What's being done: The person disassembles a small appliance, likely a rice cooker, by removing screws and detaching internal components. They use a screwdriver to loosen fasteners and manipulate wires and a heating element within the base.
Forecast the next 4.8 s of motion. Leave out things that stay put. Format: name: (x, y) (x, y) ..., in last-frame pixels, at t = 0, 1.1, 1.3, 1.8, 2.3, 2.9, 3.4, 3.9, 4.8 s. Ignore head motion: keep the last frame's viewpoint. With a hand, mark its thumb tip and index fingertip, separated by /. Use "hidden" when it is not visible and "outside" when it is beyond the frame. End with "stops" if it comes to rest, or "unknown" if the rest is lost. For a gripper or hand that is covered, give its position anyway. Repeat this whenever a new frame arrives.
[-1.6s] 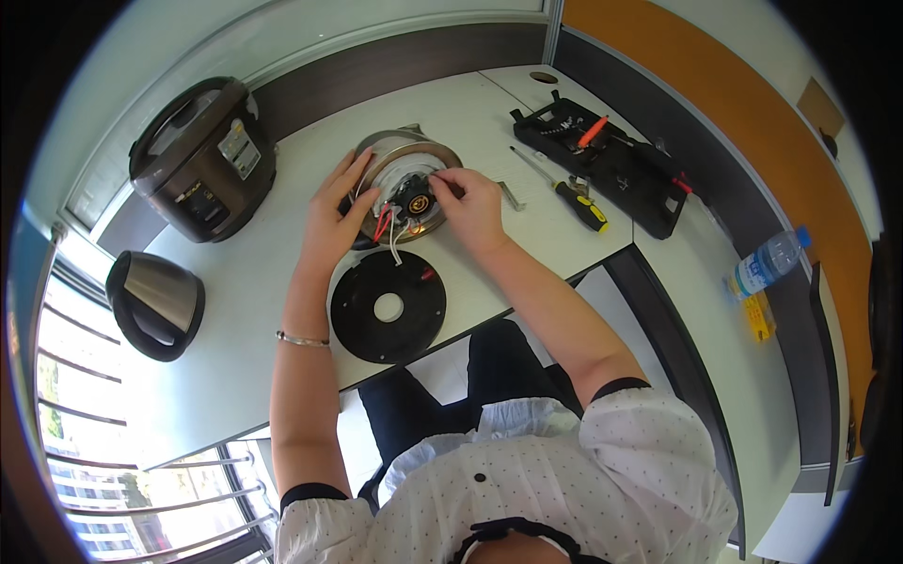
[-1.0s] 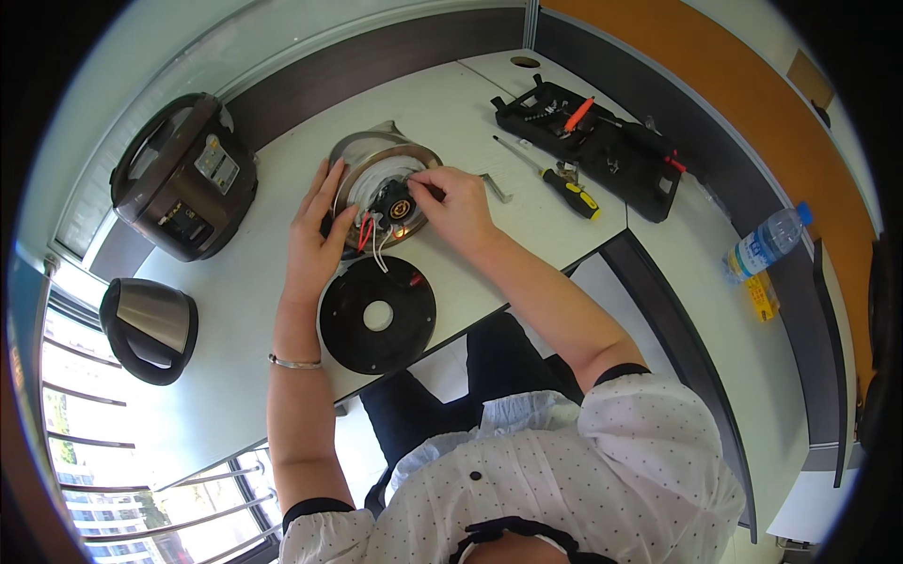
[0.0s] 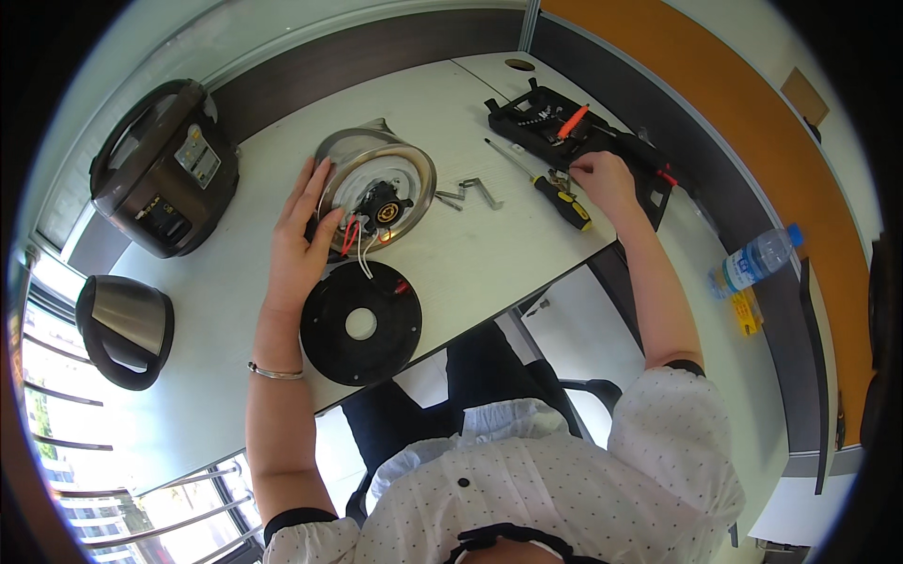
small brass bracket: (560, 178) hidden hidden hidden (556, 178) (488, 233) (479, 243) (481, 242) (490, 232)
right hand: (575, 172)/(574, 168) (553, 175)/(559, 169) (550, 171)/(555, 165) (560, 170)/(567, 165) (557, 166)/(563, 166) (501, 238)/(504, 228) (499, 248)/(499, 242) (501, 244)/(505, 245) (504, 238)/(508, 230)

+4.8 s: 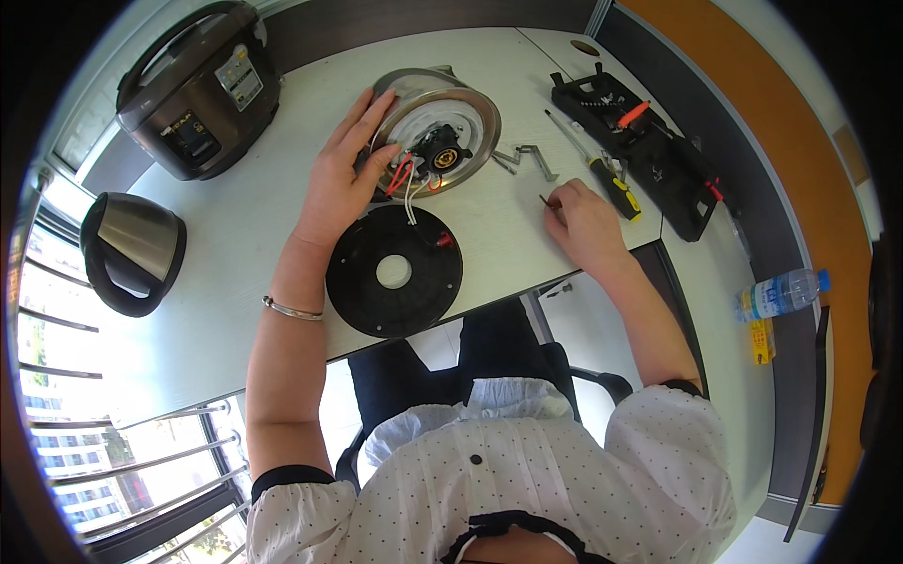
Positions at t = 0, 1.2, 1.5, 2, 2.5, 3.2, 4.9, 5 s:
small brass bracket: (546, 202) (476, 154) (468, 138) (471, 126) (475, 130) (468, 137) (473, 130) (473, 130)
right hand: (552, 212)/(557, 204) (483, 146)/(485, 143) (472, 141)/(474, 141) (465, 136)/(468, 136) (470, 138)/(471, 143) (462, 141)/(466, 147) (473, 143)/(482, 140) (475, 145)/(481, 141)

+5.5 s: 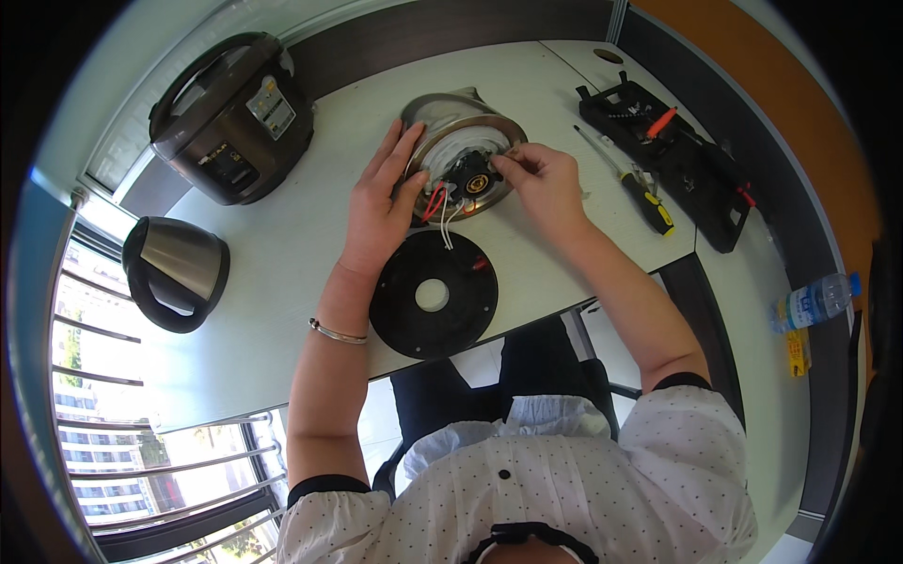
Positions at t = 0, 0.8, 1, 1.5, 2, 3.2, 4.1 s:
small brass bracket: (498, 155) (504, 160) (507, 163) (505, 168) (531, 167) (637, 170) hidden
right hand: (495, 160)/(503, 170) (498, 161)/(510, 182) (498, 164)/(508, 184) (496, 166)/(499, 178) (520, 174)/(515, 185) (635, 165)/(635, 162) (631, 178)/(628, 172)

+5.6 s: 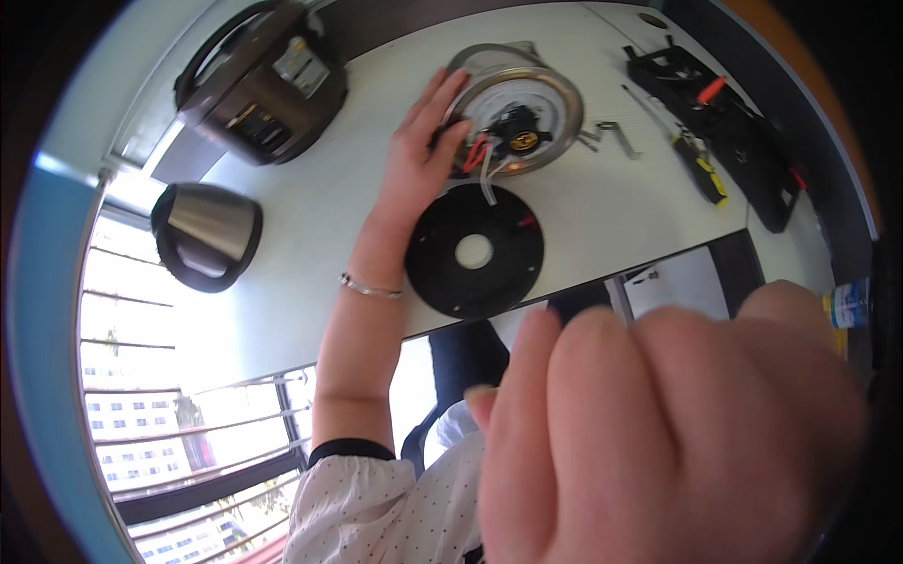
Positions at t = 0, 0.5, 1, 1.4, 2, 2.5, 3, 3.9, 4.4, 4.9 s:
tiny metal screw: hidden (564, 114) (542, 109) (546, 109) (552, 109) (546, 110) (538, 110) (534, 107) (539, 107) (549, 90)
right hand: (529, 444)/(532, 436) (565, 123)/(569, 120) (545, 114)/(555, 118) (547, 113)/(556, 116) (556, 118)/(560, 112) (551, 120)/(553, 114) (541, 116)/(549, 119) (537, 114)/(544, 117) (538, 113)/(548, 116) (551, 99)/(558, 97)

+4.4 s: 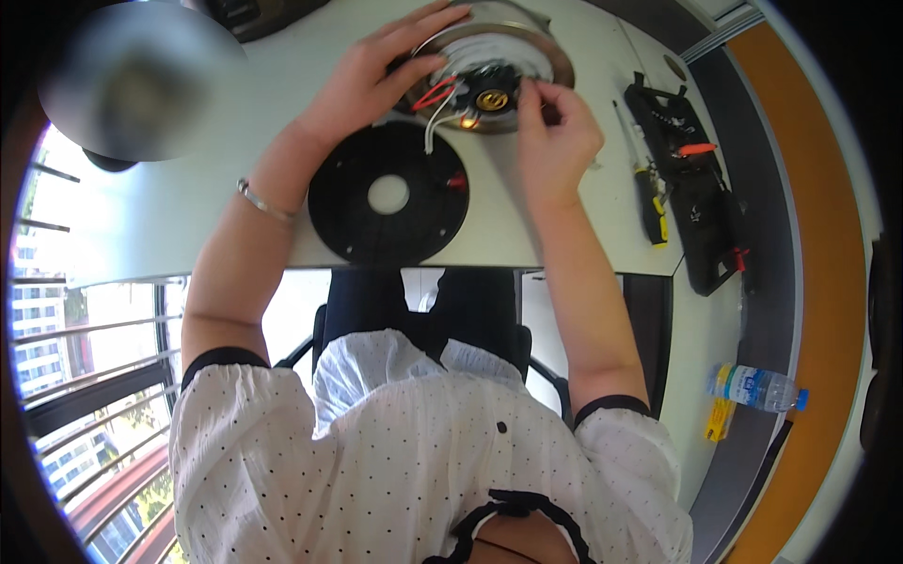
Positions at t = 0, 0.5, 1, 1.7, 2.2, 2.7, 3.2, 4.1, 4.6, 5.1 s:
bent silver metal bracket: (589, 148) (589, 148) (589, 148) (589, 148) (589, 148) (589, 148) (587, 135) (546, 102) (533, 108) (530, 113)
tiny metal screw: (526, 79) (544, 69) (544, 80) (534, 83) (529, 82) hidden hidden hidden hidden hidden
right hand: (522, 84)/(530, 91) (541, 78)/(549, 79) (538, 90)/(541, 85) (532, 90)/(539, 92) (532, 96)/(534, 90) (643, 149)/(644, 147) (591, 146)/(601, 154) (546, 117)/(551, 133) (536, 107)/(534, 125) (536, 105)/(534, 123)

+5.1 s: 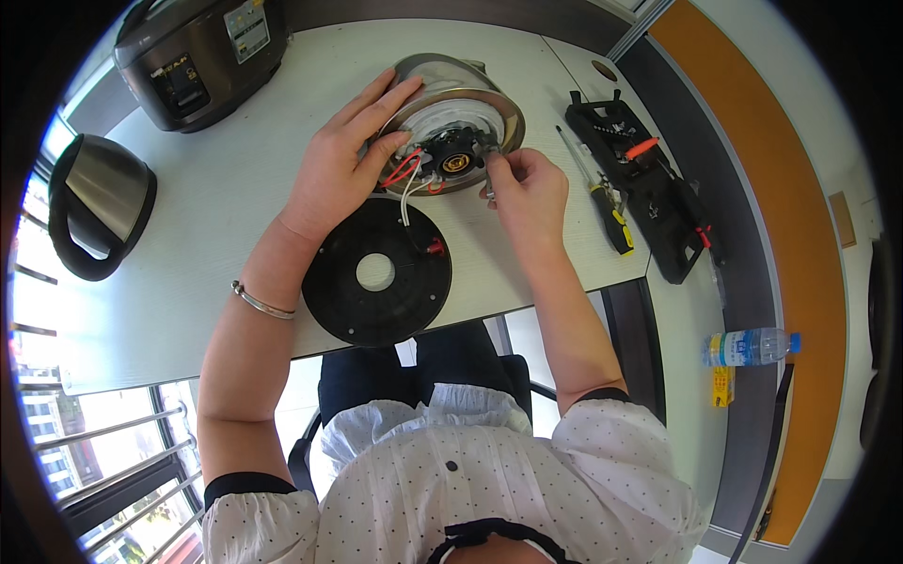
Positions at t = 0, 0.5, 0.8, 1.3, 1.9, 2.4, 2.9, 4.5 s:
bent silver metal bracket: (488, 166) (484, 165) (483, 172) (483, 170) (485, 171) (483, 171) (485, 168) (498, 147)
right hand: (491, 156)/(492, 172) (483, 152)/(487, 171) (481, 149)/(480, 169) (480, 147)/(482, 169) (487, 144)/(481, 163) (481, 151)/(480, 168) (484, 154)/(487, 167) (501, 157)/(512, 164)

